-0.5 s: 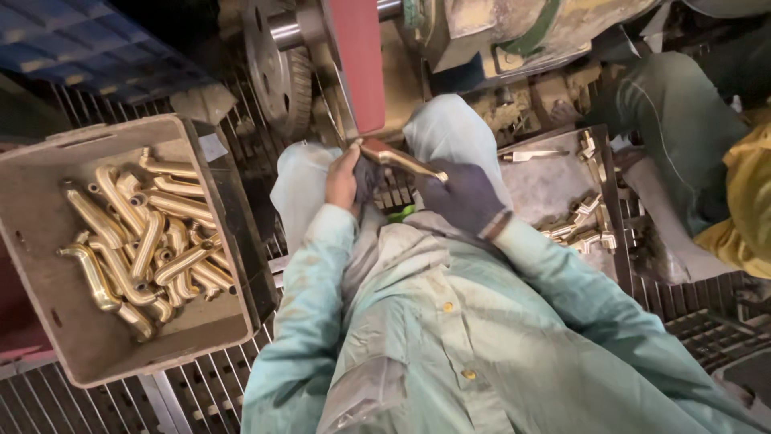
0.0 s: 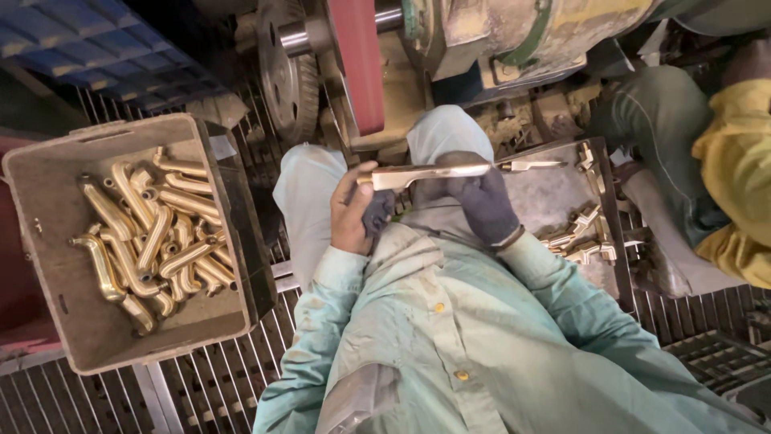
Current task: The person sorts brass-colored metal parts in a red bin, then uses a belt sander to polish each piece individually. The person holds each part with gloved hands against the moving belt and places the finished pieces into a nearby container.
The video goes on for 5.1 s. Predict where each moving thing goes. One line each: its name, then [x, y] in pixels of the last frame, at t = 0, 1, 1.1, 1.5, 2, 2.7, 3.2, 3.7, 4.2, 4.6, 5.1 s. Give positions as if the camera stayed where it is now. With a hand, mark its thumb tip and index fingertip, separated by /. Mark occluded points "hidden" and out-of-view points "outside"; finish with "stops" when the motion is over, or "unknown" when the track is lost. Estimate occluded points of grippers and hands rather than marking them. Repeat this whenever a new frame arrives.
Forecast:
flat brass lever handle: [424, 175] [394, 181] [398, 184] [398, 172] [400, 156] [400, 152] [392, 149] [393, 175] [392, 178] [398, 178] [402, 168]
small dark cloth pad: [378, 211] [358, 181] [359, 182] [363, 176] [382, 169] [383, 172] [379, 168] [359, 186] [324, 175] [307, 198] [362, 169]
left hand: [370, 187]/[376, 167] [356, 148]/[361, 147] [356, 147]/[361, 146] [355, 149]/[370, 147] [368, 143]/[380, 145] [366, 149]/[377, 148] [362, 141]/[372, 139] [339, 155]/[355, 144] [332, 168]/[330, 157] [321, 198]/[307, 181] [365, 149]/[369, 143]
right hand: [450, 179]/[439, 163] [419, 211]/[406, 188] [415, 222]/[409, 184] [408, 201]/[412, 178] [394, 158]/[410, 151] [382, 144]/[389, 139] [389, 150]/[402, 142] [422, 206]/[422, 172] [436, 193]/[419, 177] [443, 178]/[419, 188] [441, 175]/[417, 180]

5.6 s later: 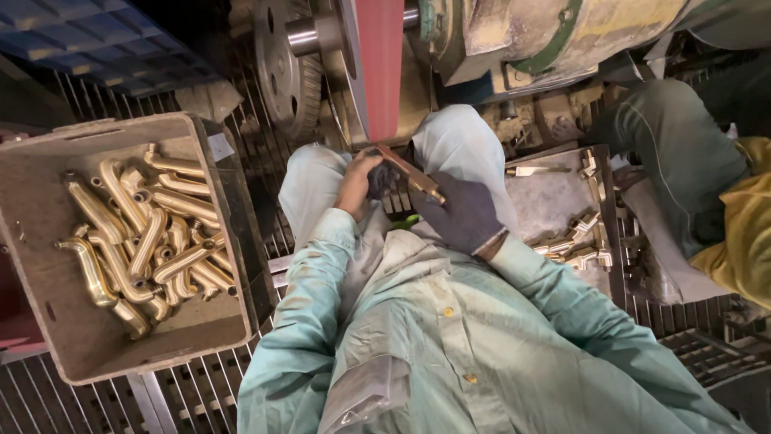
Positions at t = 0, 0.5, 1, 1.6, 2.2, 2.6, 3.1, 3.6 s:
flat brass lever handle: [408, 171] [405, 160] [405, 161] [398, 155] [407, 193] [436, 185] [512, 193] [505, 187]
small dark cloth pad: [382, 180] [384, 167] [383, 172] [379, 162] [382, 189] [360, 190] [166, 275] [146, 283]
left hand: [374, 154]/[385, 151] [378, 149]/[389, 155] [372, 149]/[384, 151] [371, 147]/[382, 149] [383, 177]/[387, 163] [362, 185]/[363, 171] [150, 266]/[138, 257] [159, 272]/[145, 270]
right hand: [417, 198]/[425, 187] [400, 165]/[411, 159] [393, 155]/[395, 142] [394, 154]/[401, 144] [424, 234]/[416, 203] [449, 222]/[441, 203] [500, 199]/[496, 202] [482, 205]/[483, 205]

